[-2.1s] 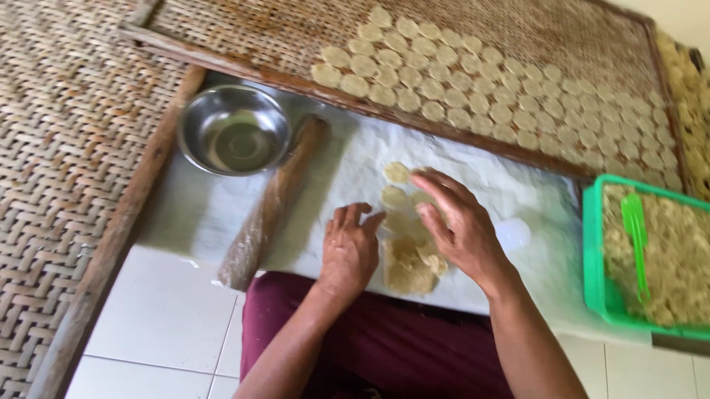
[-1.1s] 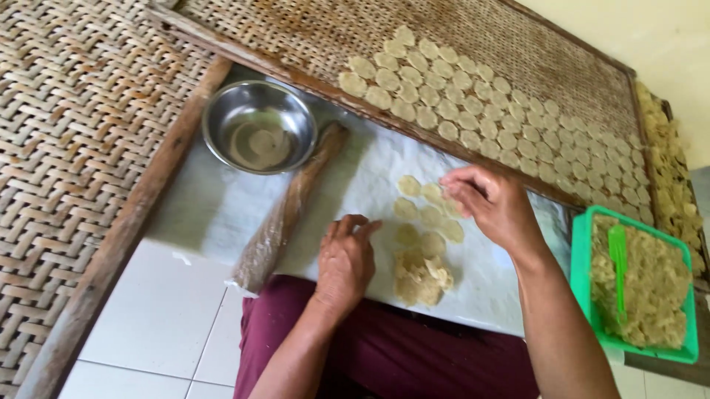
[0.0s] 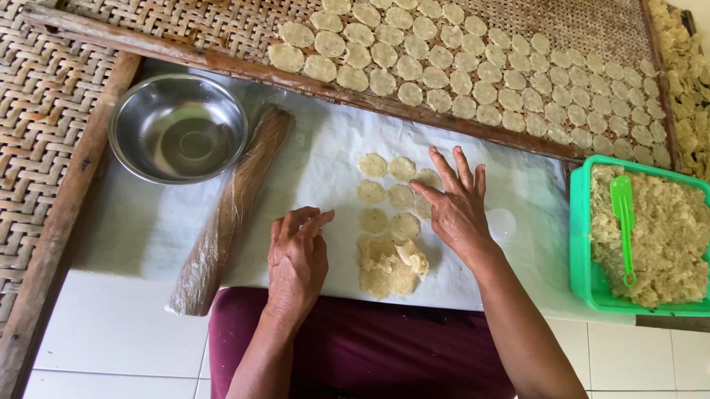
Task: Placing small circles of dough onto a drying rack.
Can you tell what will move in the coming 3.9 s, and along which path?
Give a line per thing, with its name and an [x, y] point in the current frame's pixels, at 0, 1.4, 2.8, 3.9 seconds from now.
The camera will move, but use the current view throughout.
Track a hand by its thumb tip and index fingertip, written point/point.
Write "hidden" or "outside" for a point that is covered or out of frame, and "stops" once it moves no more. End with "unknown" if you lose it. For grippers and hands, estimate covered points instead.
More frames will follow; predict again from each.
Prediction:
right hand: [441, 206]/[413, 189] [441, 205]/[419, 197] [428, 202]/[422, 197] [434, 223]/[412, 214]

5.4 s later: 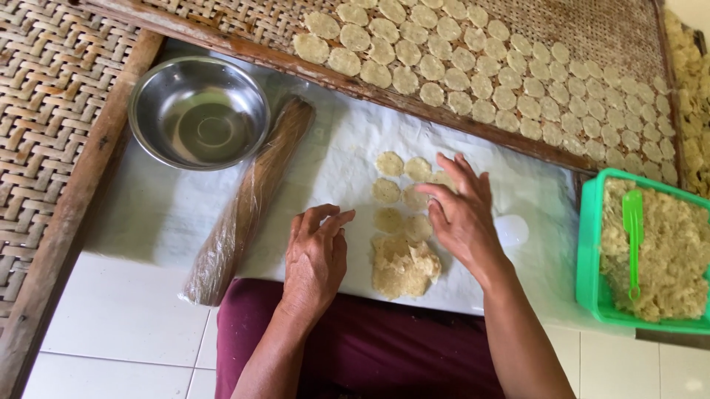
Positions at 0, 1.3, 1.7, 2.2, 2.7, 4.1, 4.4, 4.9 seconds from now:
lump of leftover dough: [404, 267] [411, 281] [426, 290] [423, 294] [419, 297] [489, 240] [469, 240] [469, 240]
left hand: [337, 231]/[348, 213] [379, 288]/[396, 269] [401, 294]/[404, 251] [396, 300]/[409, 285] [396, 291]/[392, 265] [338, 114]/[357, 84] [348, 125]/[367, 97] [345, 120]/[358, 92]
right hand: [434, 211]/[420, 195] [432, 296]/[427, 282] [436, 301]/[448, 257] [434, 296]/[437, 274] [430, 307]/[425, 282] [490, 218]/[481, 209] [443, 180]/[438, 172] [394, 151]/[397, 144]

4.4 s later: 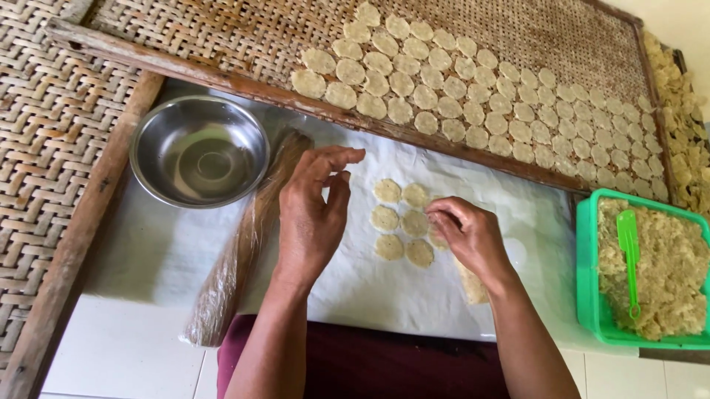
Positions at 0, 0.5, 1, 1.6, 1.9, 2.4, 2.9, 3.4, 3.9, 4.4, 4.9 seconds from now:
small dough circle: [387, 191] [387, 191] [387, 191] [387, 191] [387, 191] [387, 191] [387, 191] [386, 194] [386, 199] [383, 193] [373, 172]
left hand: [339, 177]/[357, 152] [336, 174]/[347, 149] [316, 169]/[325, 141] [310, 166]/[319, 139] [314, 170]/[323, 141] [321, 171]/[330, 146] [322, 174]/[331, 149] [337, 178]/[347, 157] [347, 184]/[359, 164] [356, 173]/[355, 160] [357, 176]/[350, 139]
right hand: [434, 218]/[428, 210] [384, 190]/[387, 182] [392, 191]/[388, 177] [417, 180]/[409, 171] [456, 188]/[453, 186] [414, 188]/[409, 180] [399, 188]/[394, 183] [392, 190]/[389, 182] [393, 193]/[385, 176] [394, 203]/[386, 178] [397, 219]/[370, 200]

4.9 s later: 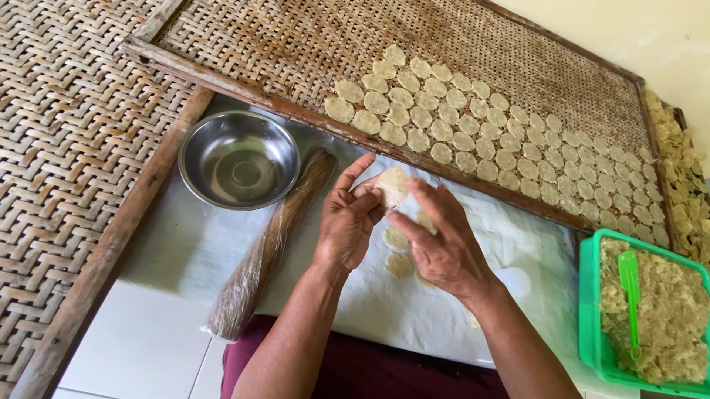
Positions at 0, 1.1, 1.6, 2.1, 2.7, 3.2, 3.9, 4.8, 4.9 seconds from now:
small dough circle: [392, 186] [372, 190] [375, 184] [357, 61] [366, 75] stops
left hand: [376, 190]/[371, 157] [355, 176]/[360, 156] [349, 174]/[350, 151] [369, 185]/[360, 156] [366, 187]/[360, 157] [354, 187]/[350, 155] stops
right hand: [411, 230]/[389, 209] [386, 195]/[380, 168] [394, 188]/[394, 173] [369, 55]/[370, 40] [385, 77]/[382, 56] [379, 73]/[371, 50] [387, 79]/[378, 57] [396, 87]/[368, 60] [399, 87]/[370, 61]

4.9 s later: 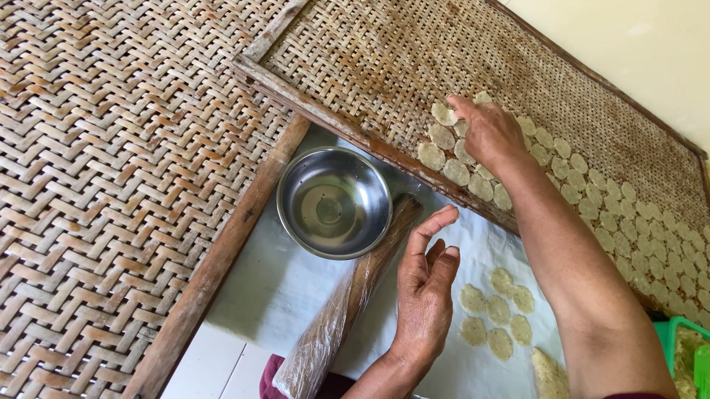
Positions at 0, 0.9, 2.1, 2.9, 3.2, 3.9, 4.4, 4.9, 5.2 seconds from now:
right hand: [481, 132]/[454, 100] [461, 117]/[458, 93] [539, 275]/[539, 274] [524, 294]/[526, 284] [535, 288]/[529, 278] [547, 285]/[531, 272] [539, 291]/[522, 275] [533, 293]/[528, 279] [518, 293]/[519, 275]

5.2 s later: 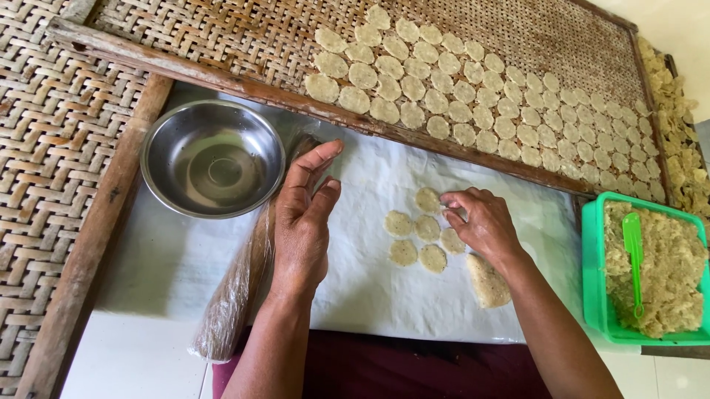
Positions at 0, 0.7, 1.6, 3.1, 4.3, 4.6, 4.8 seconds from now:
small dough circle: [453, 214] [457, 219] [400, 191] [394, 181] [358, 52] [325, 17] [329, 18]
left hand: [335, 188]/[335, 148] [340, 189]/[342, 151] [361, 185]/[376, 170] [357, 189]/[365, 154] [342, 191]/[309, 151] [356, 197]/[331, 158] [358, 197]/[337, 157]
right hand: [445, 216]/[443, 199] [460, 224]/[457, 216] [440, 236]/[401, 215] [419, 186]/[420, 145] [371, 43]/[366, 23] [337, 7]/outside [347, 11]/outside

